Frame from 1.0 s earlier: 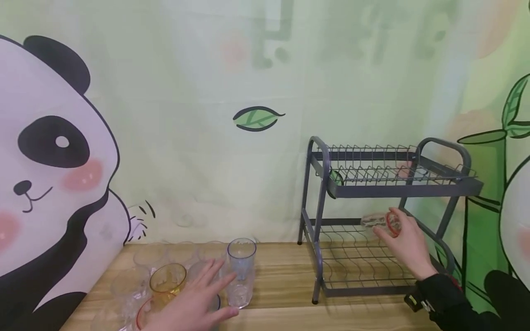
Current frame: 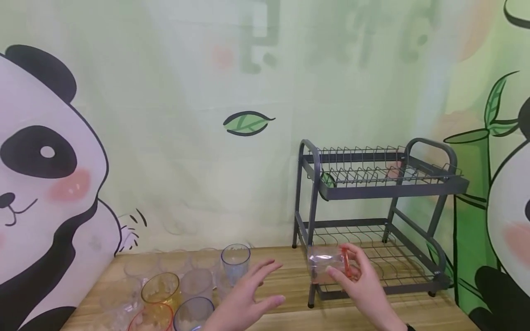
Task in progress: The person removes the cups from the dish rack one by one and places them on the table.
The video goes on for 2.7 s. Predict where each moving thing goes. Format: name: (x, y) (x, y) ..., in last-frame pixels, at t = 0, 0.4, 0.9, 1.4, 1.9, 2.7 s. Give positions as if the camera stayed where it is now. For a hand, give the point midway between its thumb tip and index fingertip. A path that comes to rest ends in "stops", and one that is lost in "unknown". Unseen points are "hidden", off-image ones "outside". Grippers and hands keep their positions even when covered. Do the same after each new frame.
clear glass with reddish base: (330, 263) (300, 287) (294, 287) (284, 293) (263, 304) (241, 319)
left hand: (278, 269) (283, 275) (281, 279) (275, 280) (263, 291) (248, 307)
right hand: (324, 247) (299, 266) (293, 272) (287, 277) (282, 279) (274, 281)

